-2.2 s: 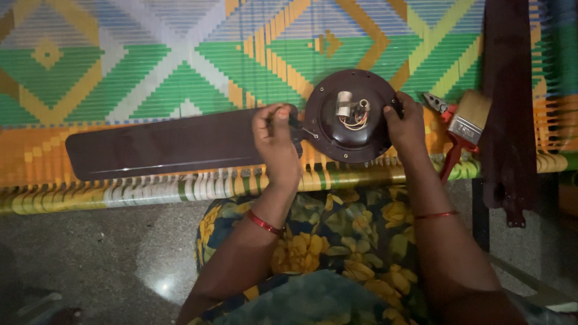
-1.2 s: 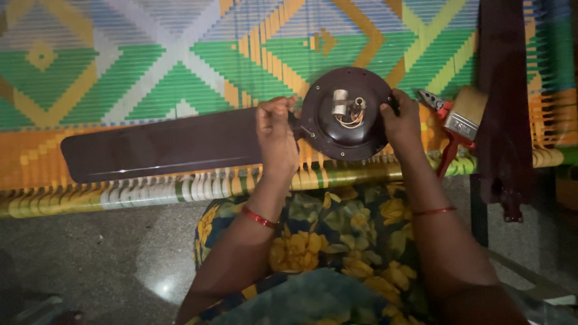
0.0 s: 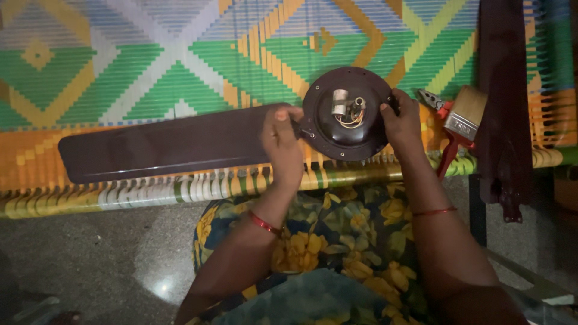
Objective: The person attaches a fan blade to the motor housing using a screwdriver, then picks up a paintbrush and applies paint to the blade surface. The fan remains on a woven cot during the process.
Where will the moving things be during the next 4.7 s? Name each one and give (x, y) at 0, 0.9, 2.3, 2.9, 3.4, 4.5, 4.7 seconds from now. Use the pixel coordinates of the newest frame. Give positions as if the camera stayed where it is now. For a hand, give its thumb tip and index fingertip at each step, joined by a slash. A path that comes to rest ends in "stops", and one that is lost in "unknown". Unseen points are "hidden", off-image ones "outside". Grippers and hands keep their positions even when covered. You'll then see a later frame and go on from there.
black-handled screwdriver: (294, 125) (295, 126) (293, 124) (292, 119) (298, 118) (292, 114) (290, 112)
left hand: (281, 111)/(299, 113) (287, 115)/(302, 114) (276, 108)/(292, 123) (280, 101)/(295, 106) (288, 106)/(308, 114) (308, 111)/(299, 93) (303, 109)/(293, 93)

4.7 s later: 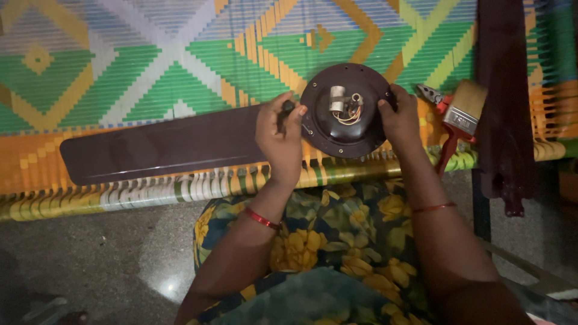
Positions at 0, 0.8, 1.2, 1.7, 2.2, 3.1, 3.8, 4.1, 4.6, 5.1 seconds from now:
black-handled screwdriver: (288, 110) (304, 114) (316, 114) (291, 105) (293, 119) (296, 122) (282, 117) (306, 126) (423, 78) (398, 85)
left hand: (300, 107)/(290, 91) (311, 115)/(311, 102) (322, 118)/(327, 105) (292, 105)/(299, 90) (289, 110)/(298, 116) (296, 115)/(301, 127) (260, 101)/(273, 108) (286, 109)/(307, 113) (288, 109)/(279, 80) (309, 141)/(299, 92)
right hand: (380, 102)/(393, 86) (379, 101)/(392, 84) (380, 101)/(393, 84) (379, 101)/(391, 84) (378, 102)/(391, 85) (378, 102)/(392, 85) (376, 105)/(379, 82) (312, 142)/(313, 113) (415, 87)/(414, 91) (385, 96)/(388, 96)

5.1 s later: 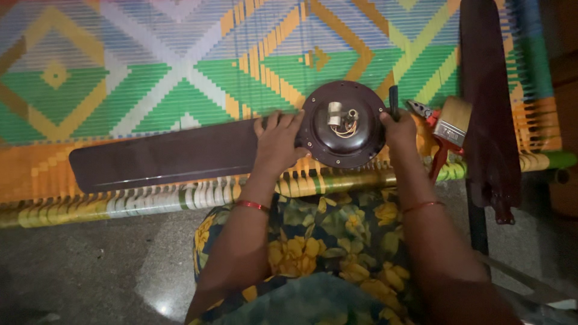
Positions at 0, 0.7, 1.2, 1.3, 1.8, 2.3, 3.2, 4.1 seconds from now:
black-handled screwdriver: (394, 104) (394, 111) (396, 117) (396, 117) (393, 110) (394, 109) (424, 112) (337, 138)
left hand: (310, 156)/(301, 110) (309, 153)/(302, 111) (306, 151)/(301, 111) (306, 152)/(300, 112) (308, 152)/(301, 113) (308, 152)/(301, 115) (289, 118)/(289, 106) (312, 131)/(316, 123)
right hand: (382, 114)/(385, 114) (385, 120)/(385, 122) (386, 126)/(387, 127) (386, 126)/(387, 125) (385, 120)/(386, 119) (385, 119)/(386, 119) (412, 122)/(418, 122) (327, 135)/(336, 131)

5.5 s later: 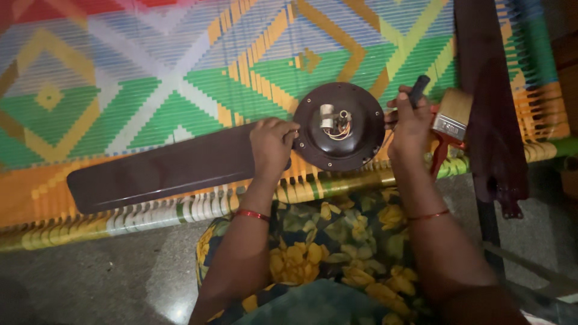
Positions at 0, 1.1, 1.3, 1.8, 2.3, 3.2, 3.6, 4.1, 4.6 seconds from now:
black-handled screwdriver: (413, 97) (400, 99) (400, 100) (399, 99) stops
left hand: (297, 131)/(296, 125) (294, 131)/(299, 127) (294, 131)/(299, 127) (296, 132)/(299, 126) (296, 132)/(299, 129) (297, 133)/(296, 130) (297, 134)/(296, 130) (296, 136)/(295, 126) (263, 126)/(264, 118)
right hand: (402, 95)/(402, 91) (387, 99)/(389, 96) (386, 100)/(387, 96) (387, 99)/(388, 96) (386, 99)/(386, 96) (386, 100)/(385, 96) stops

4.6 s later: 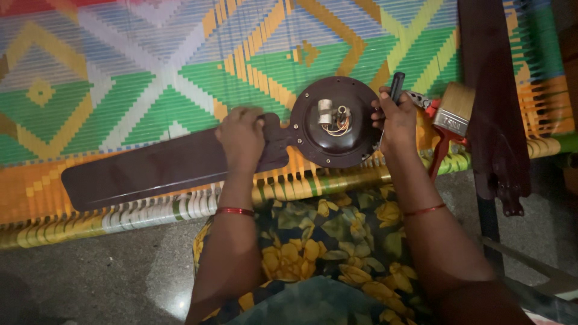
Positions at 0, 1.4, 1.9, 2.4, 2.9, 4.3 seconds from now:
black-handled screwdriver: (395, 93) (396, 105) stops
left hand: (261, 121)/(262, 113) (262, 126)/(259, 116) (289, 126)/(293, 122) (291, 128)/(294, 120) (292, 125)/(293, 122) (288, 121)/(294, 120)
right hand: (383, 94)/(382, 92) (381, 108)/(385, 105) stops

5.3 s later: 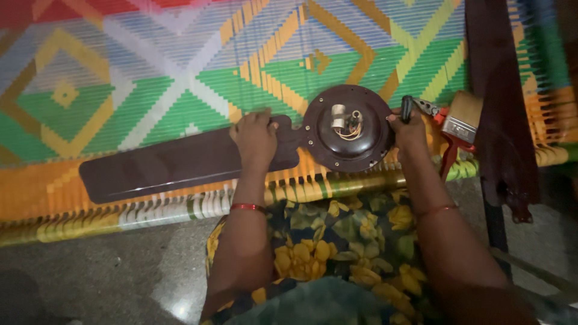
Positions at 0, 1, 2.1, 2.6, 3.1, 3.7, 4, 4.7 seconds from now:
black-handled screwdriver: (406, 111) (405, 106) (341, 126) (337, 127) (336, 130) (328, 134) stops
dark brown fan blade: (191, 161) (203, 196) (196, 205) stops
left hand: (275, 124)/(271, 110) (286, 130)/(283, 130) (282, 128)/(287, 128) (272, 106)/(274, 113) (269, 105)/(272, 112) (264, 104)/(271, 115) (264, 104)/(275, 116) (277, 122)/(279, 122)
right hand: (390, 116)/(395, 111) (392, 111)/(394, 106) (348, 132)/(352, 110) (339, 135)/(344, 116) (332, 135)/(341, 116) (327, 138)/(326, 117) (330, 138)/(325, 119) (324, 141)/(321, 124)

